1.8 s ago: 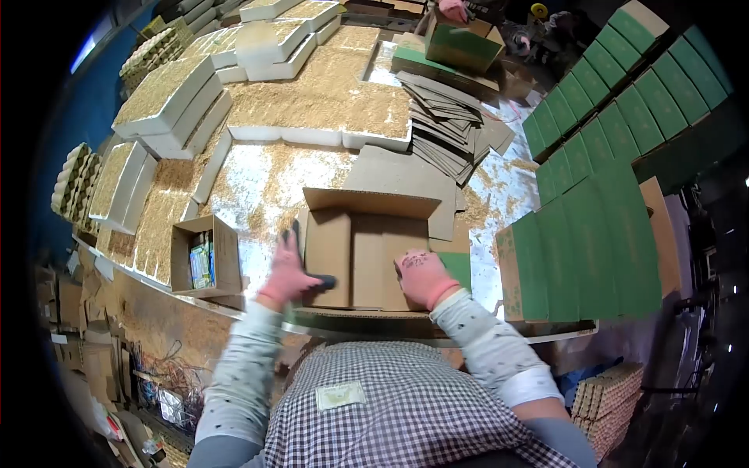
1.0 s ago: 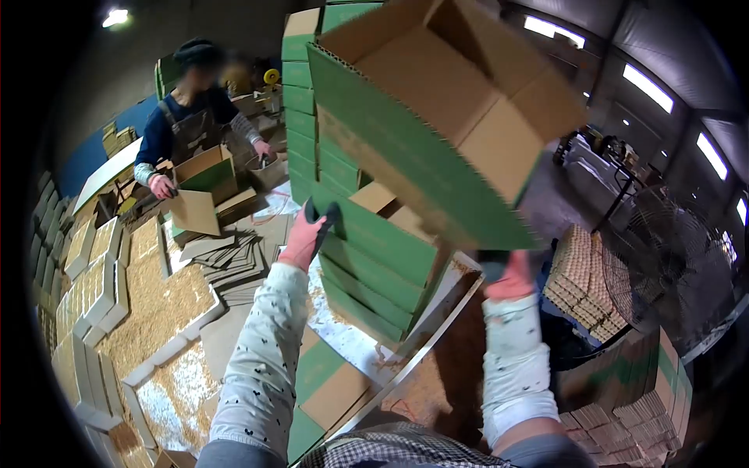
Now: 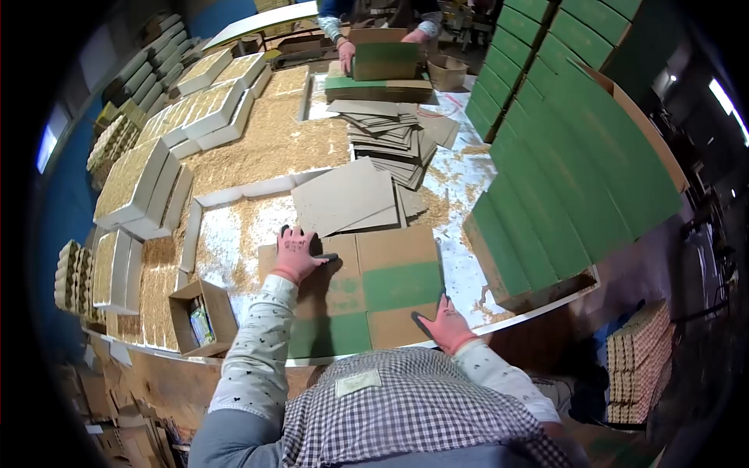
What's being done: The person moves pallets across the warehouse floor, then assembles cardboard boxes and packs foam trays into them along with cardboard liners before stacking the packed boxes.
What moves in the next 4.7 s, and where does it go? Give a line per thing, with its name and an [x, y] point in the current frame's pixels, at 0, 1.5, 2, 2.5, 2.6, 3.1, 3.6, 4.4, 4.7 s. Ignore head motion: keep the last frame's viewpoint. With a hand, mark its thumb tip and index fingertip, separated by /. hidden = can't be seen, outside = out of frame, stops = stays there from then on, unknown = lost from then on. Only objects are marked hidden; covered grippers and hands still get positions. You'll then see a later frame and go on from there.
green cardboard box: [360, 292] [310, 279] [343, 270] [307, 265] [321, 277] stops
white foam tray with sawdust: [130, 183] [130, 183] [130, 183] [130, 183] [130, 183] [138, 188] [292, 241] [305, 284] [305, 284]
small colorful packet: hidden hidden hidden hidden hidden hidden hidden [202, 322] [246, 268]
gray cardboard liner: [339, 197] [339, 197] [339, 197] [339, 197] [339, 197] [339, 197] [339, 197] [339, 197] [320, 196]
left hand: [326, 261]/[311, 238] [251, 308]/[238, 269] [305, 245]/[291, 229] [226, 266]/[232, 253] [197, 241]/[198, 236] [131, 214]/[137, 211] [241, 298]/[236, 275] [196, 323]/[196, 323] [236, 301]/[228, 277]
right hand: [424, 312]/[451, 294] [305, 219]/[305, 181] [375, 214]/[368, 191] [378, 286]/[375, 259] [367, 316]/[364, 294] [345, 301]/[330, 278] [386, 241]/[375, 223] [340, 268]/[348, 251] [354, 180]/[349, 161]

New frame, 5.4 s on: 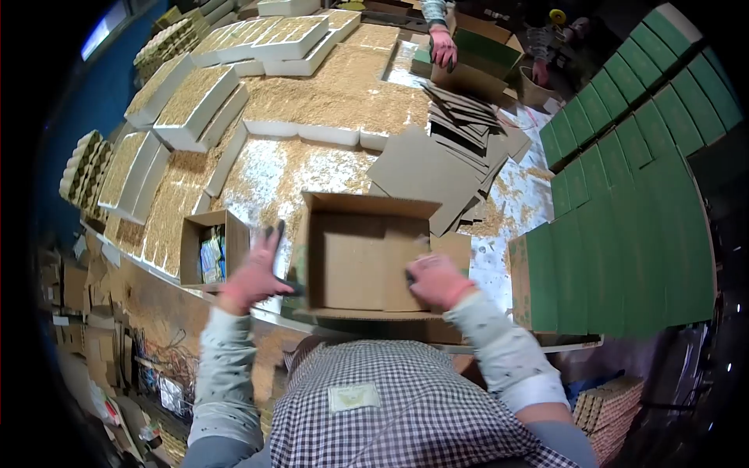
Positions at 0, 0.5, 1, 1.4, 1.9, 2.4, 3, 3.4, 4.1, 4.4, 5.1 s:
green cardboard box: [369, 257] [440, 272] [735, 234] [716, 233] stops
green cardboard box: hidden hidden [519, 347] [519, 347] [431, 259] [369, 267] [383, 277] [354, 232] [353, 244] [355, 257] [355, 257]
white foam tray with sawdust: [197, 104] [197, 104] [197, 104] [197, 104] [197, 104] [197, 104] [197, 104] [197, 104] [196, 125] [313, 174] [350, 262]
left hand: [295, 291]/[283, 225] [383, 263]/[387, 225] [642, 162]/[644, 149] [523, 200]/[502, 184] [386, 217]/[387, 177] [299, 225]/[268, 183] [365, 191]/[345, 163] [272, 212]/[292, 209] [177, 163]/[180, 160] [219, 226]/[233, 213] [224, 243]/[212, 243]
right hand: [416, 277]/[416, 273] [479, 324]/[534, 280] [707, 316]/[716, 296] [718, 292]/[718, 299] [508, 292]/[543, 236] [415, 224]/[410, 177] [426, 249]/[436, 212] [444, 281]/[456, 257] [389, 302]/[387, 269] [429, 235]/[423, 209] [403, 287]/[411, 256]

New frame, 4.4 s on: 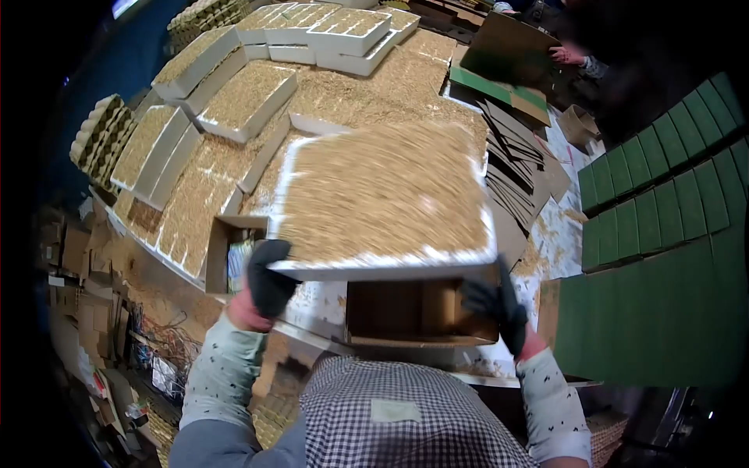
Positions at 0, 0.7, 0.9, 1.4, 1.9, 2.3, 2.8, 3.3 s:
green cardboard box: [421, 308] [421, 308] [421, 308] [421, 308] [425, 304] [403, 292] [725, 342] hidden
white foam tray with sawdust: [384, 201] [409, 299] [414, 300] [414, 300] hidden hidden hidden hidden
small colorful packet: hidden hidden [247, 253] [404, 282] hidden hidden hidden hidden
gray cardboard liner: [476, 214] [476, 214] [476, 214] [510, 214] [427, 312] [427, 312] [427, 312] hidden
left hand: [271, 248]/[286, 231] [264, 256]/[248, 253] [255, 267]/[242, 260] [380, 321]/[395, 292] [385, 344]/[411, 300] [372, 322]/[348, 282] [701, 264]/[704, 239] [700, 225]/[712, 217]
right hand: [513, 298]/[498, 261] [460, 330]/[472, 301] [452, 306]/[456, 298] [541, 255]/[539, 235] [485, 317]/[489, 298] [461, 286]/[464, 272] unknown

